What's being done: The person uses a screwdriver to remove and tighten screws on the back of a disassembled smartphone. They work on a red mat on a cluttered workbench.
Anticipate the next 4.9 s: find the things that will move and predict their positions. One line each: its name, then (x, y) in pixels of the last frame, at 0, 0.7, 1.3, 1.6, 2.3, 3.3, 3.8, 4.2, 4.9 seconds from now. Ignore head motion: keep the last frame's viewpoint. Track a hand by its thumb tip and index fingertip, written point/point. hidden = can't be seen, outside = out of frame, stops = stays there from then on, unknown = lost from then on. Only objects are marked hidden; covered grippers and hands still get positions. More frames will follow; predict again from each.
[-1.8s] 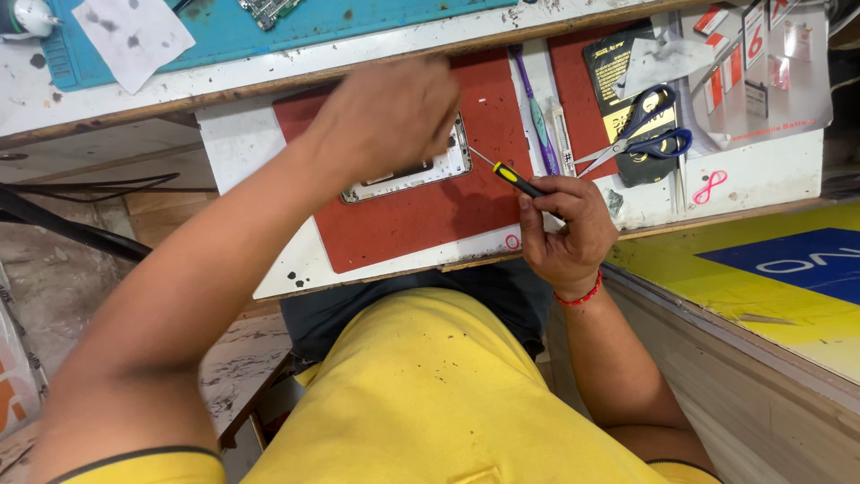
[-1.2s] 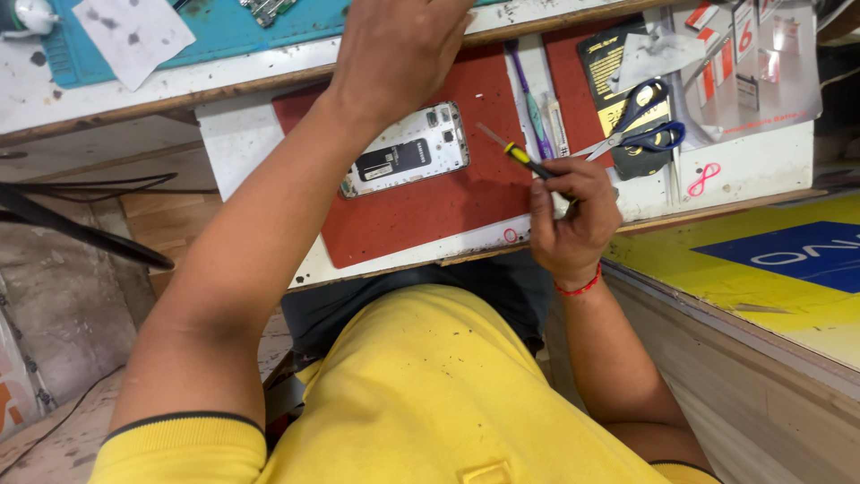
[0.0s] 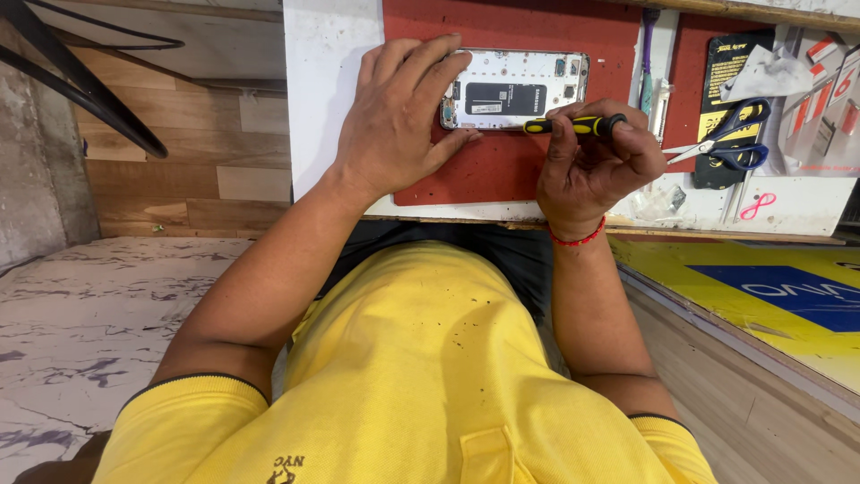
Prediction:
yellow and black screwdriver: (564, 125) (558, 132) (533, 155) (533, 131) (521, 119) (530, 116) (526, 115) (527, 122) (595, 142)
left hand: (474, 138)/(465, 59) (473, 138)/(463, 59) (472, 138)/(464, 58) (469, 141)/(462, 63) (468, 139)/(462, 61) (474, 132)/(466, 65) (476, 130)/(471, 62) (474, 121)/(484, 104) (489, 119)/(484, 119)
right hand: (560, 119)/(615, 129) (555, 126)/(597, 139) (512, 144)/(553, 157) (521, 138)/(560, 144) (528, 131)/(533, 116) (537, 119)/(540, 98) (545, 110)/(545, 105) (554, 122)/(544, 114) (600, 148)/(626, 157)

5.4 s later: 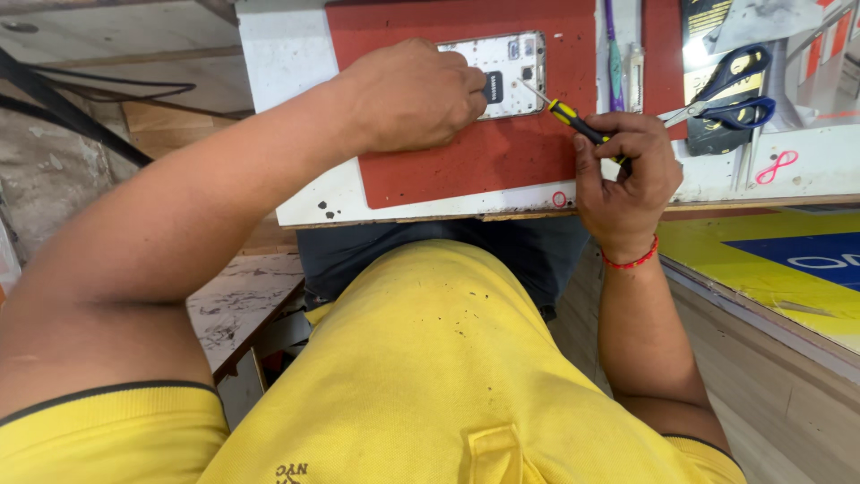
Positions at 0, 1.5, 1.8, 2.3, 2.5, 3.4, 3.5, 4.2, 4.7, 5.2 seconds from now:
yellow and black screwdriver: (574, 121) (604, 109) (622, 106) (559, 104) (515, 108) (493, 125) (491, 127) (471, 134) (481, 133) (468, 135)
right hand: (580, 132)/(604, 145) (604, 120)/(627, 138) (626, 121)/(660, 126) (580, 87)/(646, 71) (520, 99)/(577, 95) (495, 124)/(542, 127) (492, 125)/(539, 127) (448, 161)/(482, 126) (452, 169)/(489, 137) (432, 199)/(481, 139)

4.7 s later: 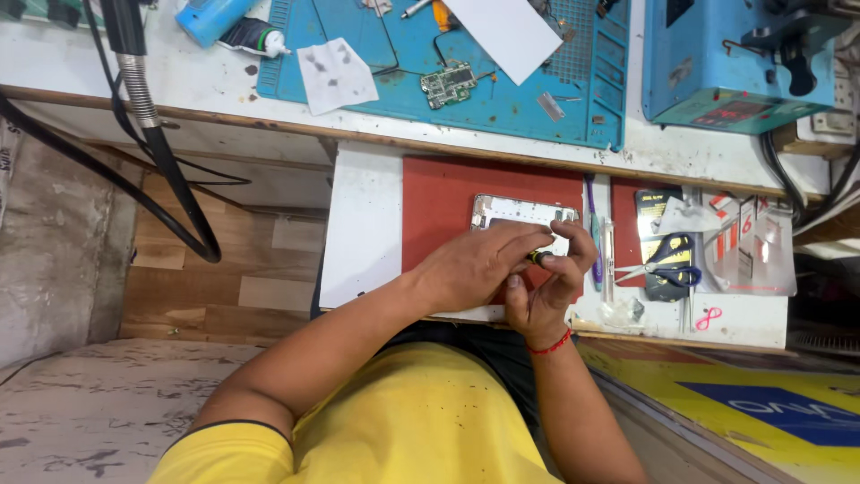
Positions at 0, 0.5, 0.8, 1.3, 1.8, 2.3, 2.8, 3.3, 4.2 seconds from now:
yellow and black screwdriver: (535, 255) (527, 255) (529, 253) (528, 251) (533, 251) (520, 241) (518, 244) (542, 242) (597, 251)
left hand: (513, 276)/(534, 245) (520, 264)/(521, 242) (520, 265)/(524, 241) (531, 264)/(520, 238) (488, 267)/(488, 200) (486, 255)/(485, 214) (485, 253)/(485, 217) (496, 239)/(494, 234) (499, 244)/(490, 235)
right hand: (509, 276)/(544, 259) (492, 296)/(539, 260) (497, 297)/(544, 257) (497, 297)/(544, 251) (523, 248)/(549, 238) (527, 245)/(535, 232) (526, 242)/(530, 231) (550, 244)/(551, 236) (596, 257)/(611, 266)

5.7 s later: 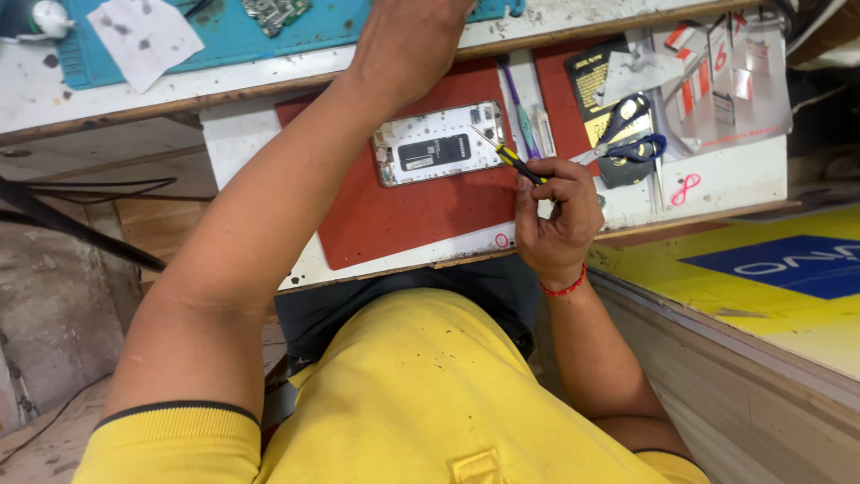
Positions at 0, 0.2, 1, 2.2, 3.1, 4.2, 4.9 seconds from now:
yellow and black screwdriver: (520, 165) (526, 164) (413, 173) (400, 196) (374, 186) hidden (381, 181)
right hand: (522, 177)/(538, 190) (526, 177)/(552, 183) (413, 173)/(439, 171) (384, 191)/(405, 200) (379, 194)/(369, 176) (387, 173)/(387, 159) (386, 172)/(376, 154)

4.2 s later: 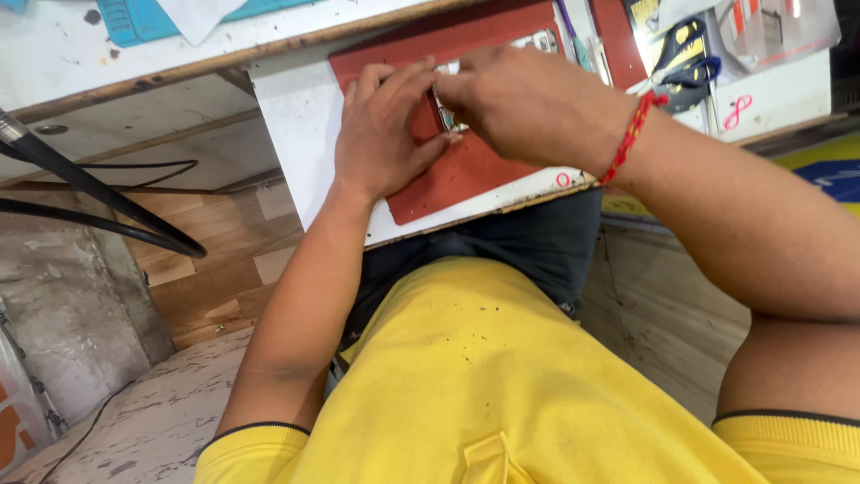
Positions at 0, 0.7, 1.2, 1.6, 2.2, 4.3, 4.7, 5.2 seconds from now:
yellow and black screwdriver: hidden (453, 122) (450, 114) (492, 90) (555, 122) (591, 109) (518, 106) (487, 108)
left hand: (454, 141)/(436, 73) (453, 143)/(435, 80) (435, 137)/(438, 122) (435, 132)/(437, 121) (437, 127)/(428, 136) outside (440, 161)/(421, 130) (441, 168)/(441, 138)
right hand: (458, 113)/(457, 99) (458, 112)/(445, 94) (459, 105)/(458, 86) (504, 93)/(500, 76) (560, 128)/(581, 119) (597, 116)/(613, 118) (515, 102)/(537, 103) (483, 104)/(503, 101)

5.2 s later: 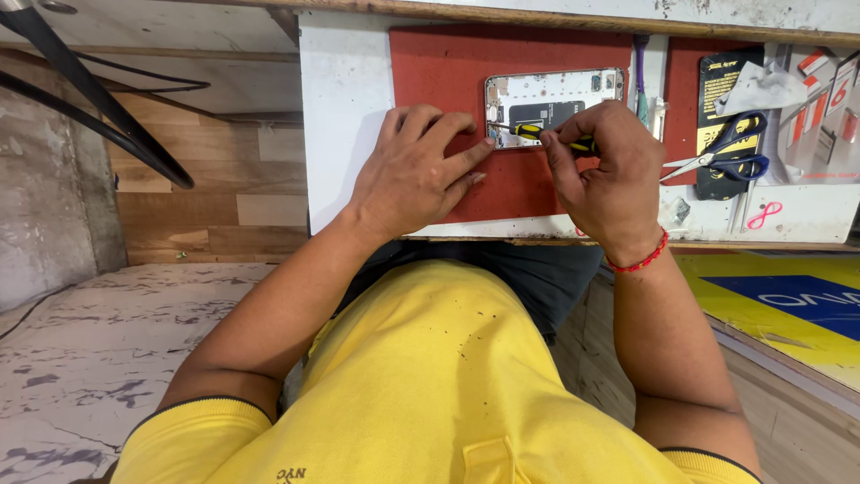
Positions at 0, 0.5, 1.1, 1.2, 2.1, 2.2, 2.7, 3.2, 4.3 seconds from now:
yellow and black screwdriver: (551, 137) (528, 116) (508, 106) (505, 106) (512, 101) (512, 104) (518, 103) (516, 98) (539, 80)
right hand: (547, 132)/(570, 137) (521, 118)/(541, 104) (512, 107)/(526, 87) (513, 111)/(511, 92) (518, 103)/(517, 86) (514, 98)/(516, 82) (520, 104)/(521, 85) (520, 104)/(521, 80) (541, 91)/(546, 70)

